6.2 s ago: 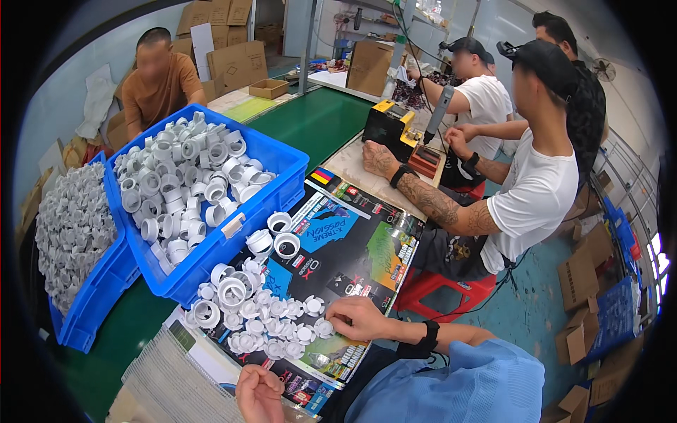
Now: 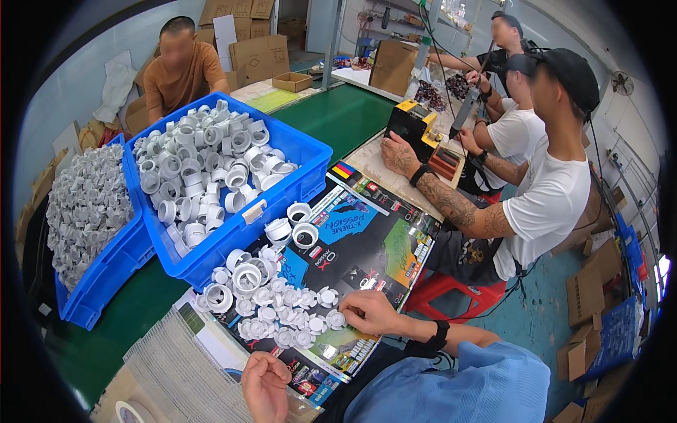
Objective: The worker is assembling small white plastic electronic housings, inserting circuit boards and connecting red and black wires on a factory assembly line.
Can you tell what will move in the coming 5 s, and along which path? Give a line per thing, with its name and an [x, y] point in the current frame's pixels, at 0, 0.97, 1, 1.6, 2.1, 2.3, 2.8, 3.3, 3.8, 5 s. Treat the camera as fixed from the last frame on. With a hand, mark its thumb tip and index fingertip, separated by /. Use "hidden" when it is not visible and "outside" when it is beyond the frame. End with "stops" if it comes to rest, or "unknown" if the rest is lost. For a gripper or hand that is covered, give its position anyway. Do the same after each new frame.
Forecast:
left hand: [261, 358]/[270, 359] [261, 359]/[268, 359] [261, 359]/[268, 359] [283, 358]/[265, 341] [296, 361]/[282, 344] [295, 360]/[283, 344] [288, 358]/[270, 339] [284, 354]/[258, 334] [283, 347]/[262, 332] [288, 346]/[264, 328]

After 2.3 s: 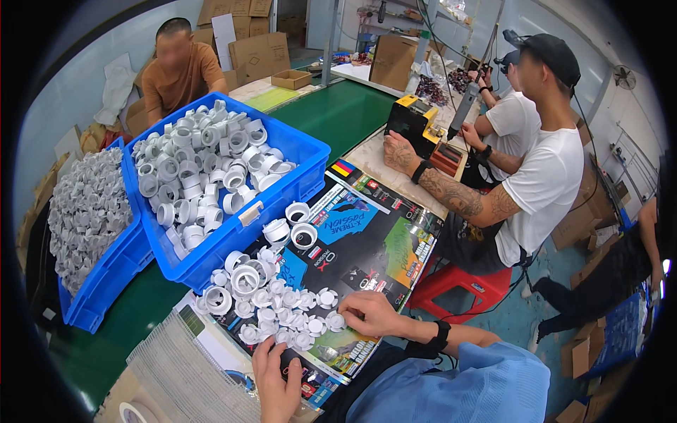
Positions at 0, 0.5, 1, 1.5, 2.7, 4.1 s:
left hand: [294, 362]/[282, 345] [287, 360]/[269, 341] [283, 356]/[257, 335] [282, 349]/[261, 333] [287, 347]/[263, 330] [208, 231]/[183, 222]
right hand: [347, 314]/[346, 312] [345, 315]/[345, 312] [345, 315]/[344, 311] [349, 317]/[349, 309] [155, 176]/[157, 157] [226, 171]/[247, 157]

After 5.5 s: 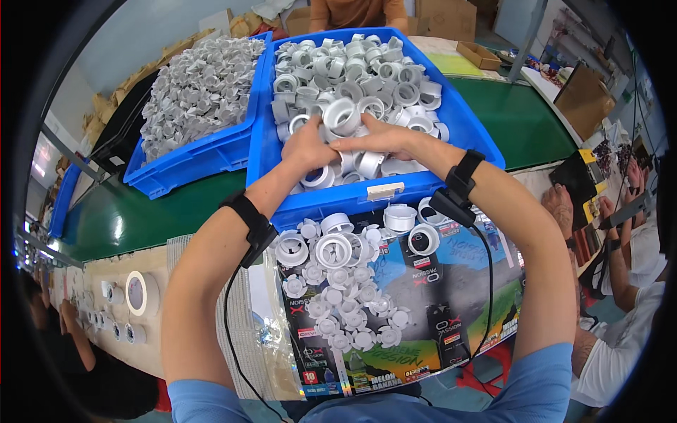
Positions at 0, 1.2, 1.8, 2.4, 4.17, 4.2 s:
bunch of white plastic ring housings: [349, 135] [340, 125] [349, 101] [464, 197] [405, 249] [397, 260]
left hand: [338, 161]/[321, 128] [345, 130]/[321, 104] [349, 87]/[316, 67] [462, 174]/[420, 130] [385, 323]/[402, 309] [384, 321]/[400, 308]
right hand: [332, 147]/[349, 123] [319, 118]/[331, 102] [323, 75]/[340, 64] [468, 187]/[451, 159] [418, 265]/[458, 205] [419, 269]/[459, 209]

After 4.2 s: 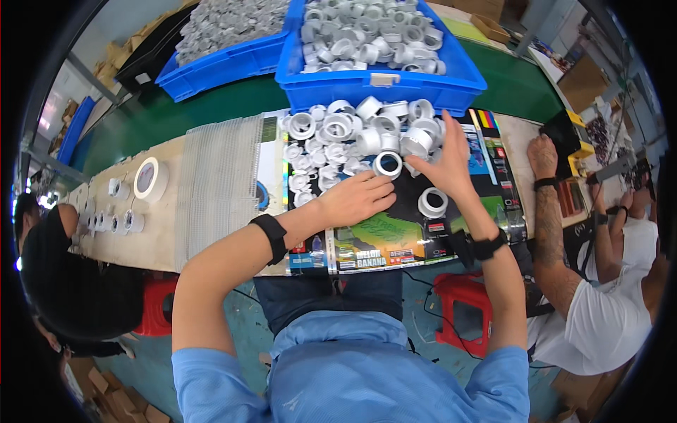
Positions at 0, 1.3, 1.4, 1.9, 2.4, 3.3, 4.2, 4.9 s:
left hand: [376, 206]/[392, 194] [221, 257]/[211, 227] [223, 258]/[213, 229] [229, 264]/[221, 234] [211, 253]/[208, 226] [190, 170]/[186, 154] [174, 189]/[173, 179] [187, 180]/[189, 170]
right hand: [411, 160]/[448, 112] [382, 252]/[377, 248] [386, 256]/[380, 252] [394, 262]/[391, 257] [274, 210]/[273, 202] [184, 33]/[185, 19] [211, 34]/[217, 22] [197, 14]/[206, 2]

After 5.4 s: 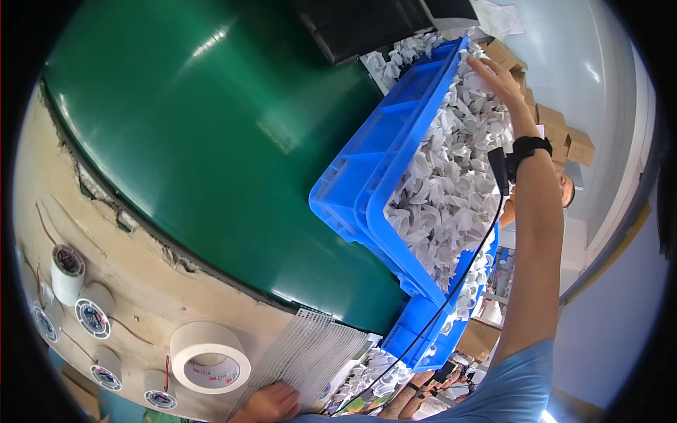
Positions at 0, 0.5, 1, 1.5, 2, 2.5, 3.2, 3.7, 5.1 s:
handful of small white plastic caps: hidden hidden hidden hidden [453, 214] hidden hidden hidden [363, 371]
left hand: [296, 401]/[296, 395] [297, 400]/[297, 394] [296, 393]/[297, 388] [401, 409]/[415, 391] [422, 242]/[451, 174] [433, 244]/[456, 185] [460, 233]/[491, 180] [479, 227]/[512, 179] [346, 390]/[368, 369]
right hand: [468, 62]/[481, 58] [478, 111]/[485, 116] [478, 158]/[490, 142] [469, 201]/[489, 182] [490, 211]/[477, 209] unknown

